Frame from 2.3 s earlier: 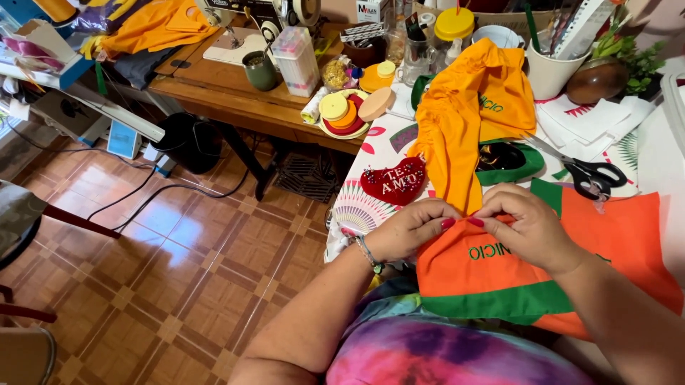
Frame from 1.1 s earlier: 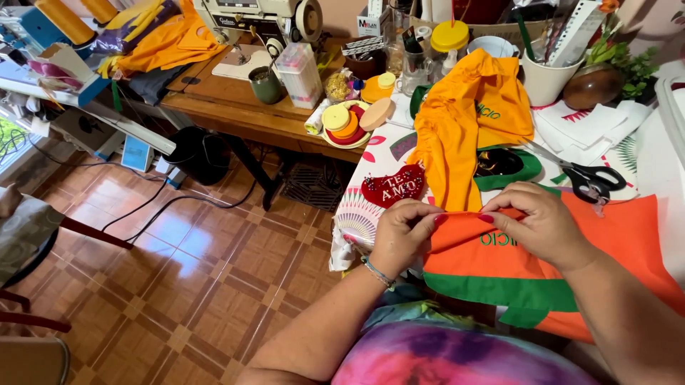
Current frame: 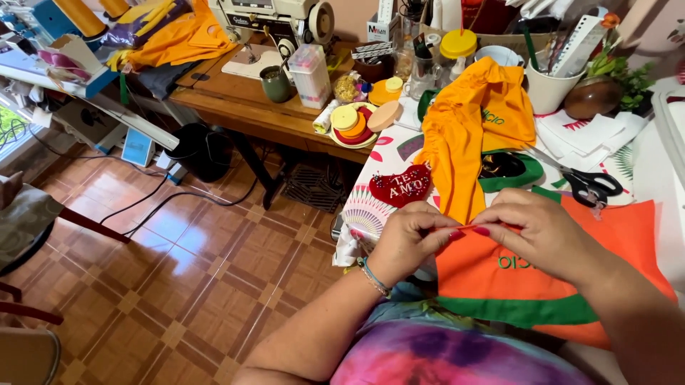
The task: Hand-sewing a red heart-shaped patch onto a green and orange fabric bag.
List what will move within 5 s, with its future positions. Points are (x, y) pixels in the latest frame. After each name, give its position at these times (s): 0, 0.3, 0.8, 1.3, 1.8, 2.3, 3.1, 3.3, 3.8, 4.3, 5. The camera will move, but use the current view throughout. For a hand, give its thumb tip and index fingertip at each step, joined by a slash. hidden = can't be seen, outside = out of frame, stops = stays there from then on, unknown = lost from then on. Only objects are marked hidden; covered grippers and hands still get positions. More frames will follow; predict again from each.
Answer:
orange and green fabric bag embroidered BENICIO: (507, 276) (484, 264) (468, 262) (461, 263) (458, 274) (457, 276) (460, 276) (460, 276) (457, 275) (461, 273) (465, 272)
left hand: (458, 233)/(458, 227) (425, 234)/(425, 235) (400, 243)/(403, 244) (400, 241)/(404, 242) (399, 249)/(405, 253) (392, 253)/(401, 260) (395, 253)/(397, 265) (391, 255)/(390, 266) (393, 256)/(399, 251) (391, 251)/(402, 251) (395, 245)/(405, 245)
right hand: (483, 228)/(472, 226) (443, 223)/(447, 225) (404, 187)/(400, 184) (395, 180)/(391, 178) (408, 231)/(406, 232) (405, 242)/(409, 242) (405, 252)/(409, 253) (405, 249)/(409, 250) (406, 246)/(407, 245) (413, 241)/(413, 244) (412, 244)/(416, 243)

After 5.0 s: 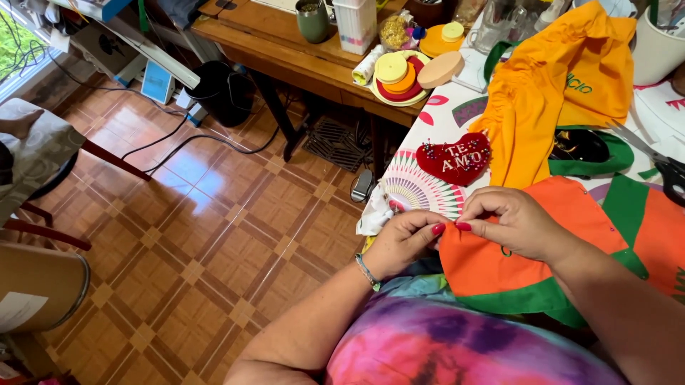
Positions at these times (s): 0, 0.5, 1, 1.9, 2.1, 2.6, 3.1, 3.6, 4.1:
orange and green fabric bag embroidered BENICIO: (520, 265) (530, 275) (571, 287) (576, 293) (573, 295) (573, 300) (567, 304) (597, 277) (618, 321)
left hand: (440, 224)/(451, 225) (474, 222)/(480, 223) (550, 233)/(558, 234) (568, 236)/(577, 243) (565, 240)/(573, 247) (562, 249)/(567, 250) (561, 248)/(563, 252) (565, 277)/(570, 225) (639, 310)/(624, 218)
right hand: (461, 226)/(465, 225) (491, 223)/(483, 213) (583, 241)/(575, 231) (590, 250)/(586, 245) (585, 252)/(585, 245) (581, 260)/(577, 243) (576, 260)/(572, 244) (631, 223)/(631, 215) (646, 255)/(649, 249)

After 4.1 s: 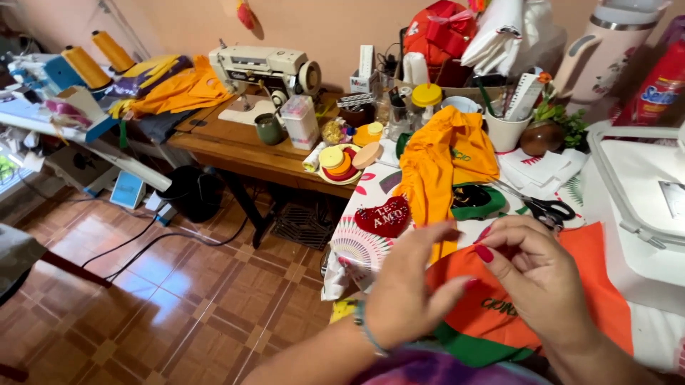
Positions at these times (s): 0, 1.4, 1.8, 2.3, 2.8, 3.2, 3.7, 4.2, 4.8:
orange and green fabric bag embroidered BENICIO: (484, 302) (418, 296) (417, 292) (411, 290) (404, 295) (404, 297) (406, 301) (403, 297) (406, 303)
left hand: (471, 280)/(452, 225) (383, 277)/(389, 282) (382, 271)/(387, 274) (361, 256)/(370, 257) (367, 252)/(376, 254) (368, 254)/(377, 255) (374, 256)/(379, 255) (374, 253)/(380, 250) (379, 248)/(384, 249)
right hand: (486, 251)/(485, 246) (373, 210)/(365, 205) (364, 216)/(360, 218) (367, 208)/(367, 209) (387, 237)/(384, 238) (383, 241)/(382, 240) (382, 251)/(382, 250) (382, 244)/(386, 245) (391, 247)/(392, 246)

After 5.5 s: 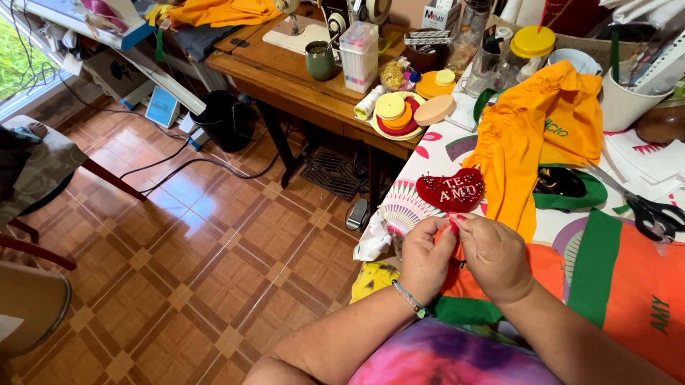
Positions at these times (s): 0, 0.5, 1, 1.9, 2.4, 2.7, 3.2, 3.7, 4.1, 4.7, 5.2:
orange and green fabric bag embroidered BENICIO: (469, 291) (483, 288) (492, 287) (494, 287) (494, 288) (491, 288) (489, 289) (483, 289) (458, 277) (452, 273) (450, 274)
left hand: (452, 227)/(460, 229) (463, 229)/(467, 228) (464, 233)/(470, 229) (467, 230)/(476, 227) (466, 231)/(478, 227) (473, 229)/(474, 224) (482, 225)/(490, 220) (440, 254)/(432, 230) (416, 233)/(422, 233) (427, 246)/(428, 246) (426, 247)/(427, 247)
right hand: (458, 222)/(458, 222) (479, 220)/(481, 214) (485, 212)/(485, 202) (485, 223)/(483, 210) (493, 224)/(484, 214) (487, 230)/(481, 216) (481, 237)/(484, 208) (491, 227)/(489, 219) (438, 187)/(432, 184) (436, 181)/(425, 180) (435, 192)/(421, 190)

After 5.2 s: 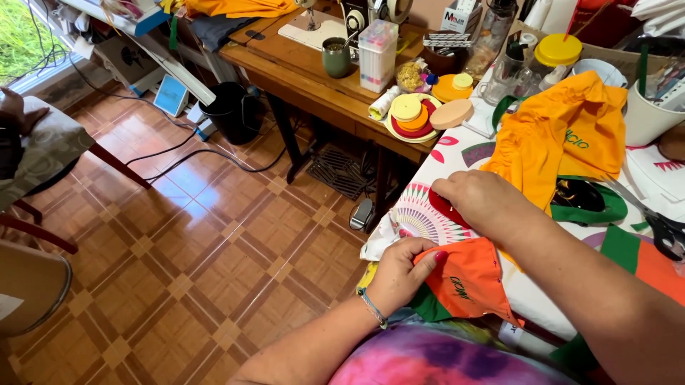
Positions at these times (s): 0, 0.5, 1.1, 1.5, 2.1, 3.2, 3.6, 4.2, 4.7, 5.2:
orange and green fabric bag embroidered BENICIO: (464, 282) (464, 286) (464, 286) (468, 284) (511, 311) (525, 333) (517, 335) stops
left hand: (441, 253)/(442, 253) (441, 256)/(443, 256) (442, 258)/(444, 258) (449, 256)/(451, 256) (520, 285)/(516, 293) (465, 282)/(472, 295) (451, 276)/(460, 278) (453, 275)/(457, 280) (446, 277)/(448, 287) (448, 276)/(450, 288)
right hand: (452, 197)/(437, 195) (454, 197)/(443, 194) (457, 192)/(448, 189) (462, 173)/(458, 166) (557, 278)/(554, 268) (508, 241)/(498, 240) (492, 256)/(487, 253) (482, 261)/(478, 259) (481, 267)/(476, 266) (481, 275)/(474, 272)

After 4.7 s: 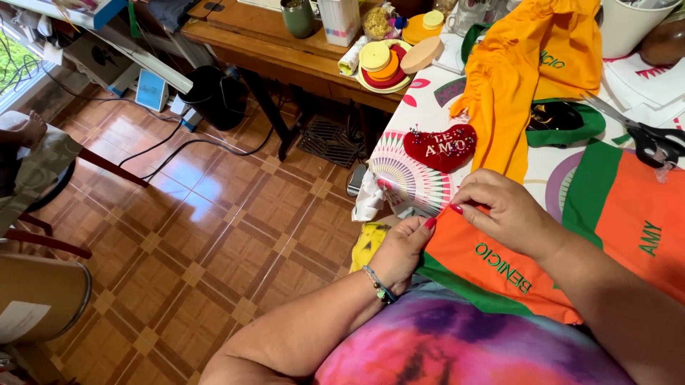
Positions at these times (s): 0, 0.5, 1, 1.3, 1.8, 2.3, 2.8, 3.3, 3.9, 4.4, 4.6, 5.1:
orange and green fabric bag embroidered BENICIO: (497, 265) (496, 265) (497, 266) (496, 267) (495, 264) (497, 262) (495, 257) (489, 259) (483, 260) (455, 261) (454, 254) (452, 261)
left hand: (430, 221)/(434, 231) (432, 221)/(435, 232) (434, 222)/(436, 233) (440, 224)/(445, 218) (435, 221)/(444, 216) (440, 212)/(452, 210) (444, 209)/(454, 211) (419, 221)/(432, 218) (455, 223)/(463, 220) (467, 258)/(464, 241) (465, 265)/(461, 245) (434, 262)/(440, 236)
right hand: (457, 204)/(453, 204) (458, 211)/(451, 210) (455, 214)/(451, 213) (458, 211)/(452, 211) (463, 207)/(460, 206) (465, 207)/(461, 207) (464, 208)/(459, 208) (467, 205)/(455, 203) (456, 224)/(447, 200) (465, 242)/(463, 224) (467, 253)/(456, 234) (468, 253)/(464, 242)

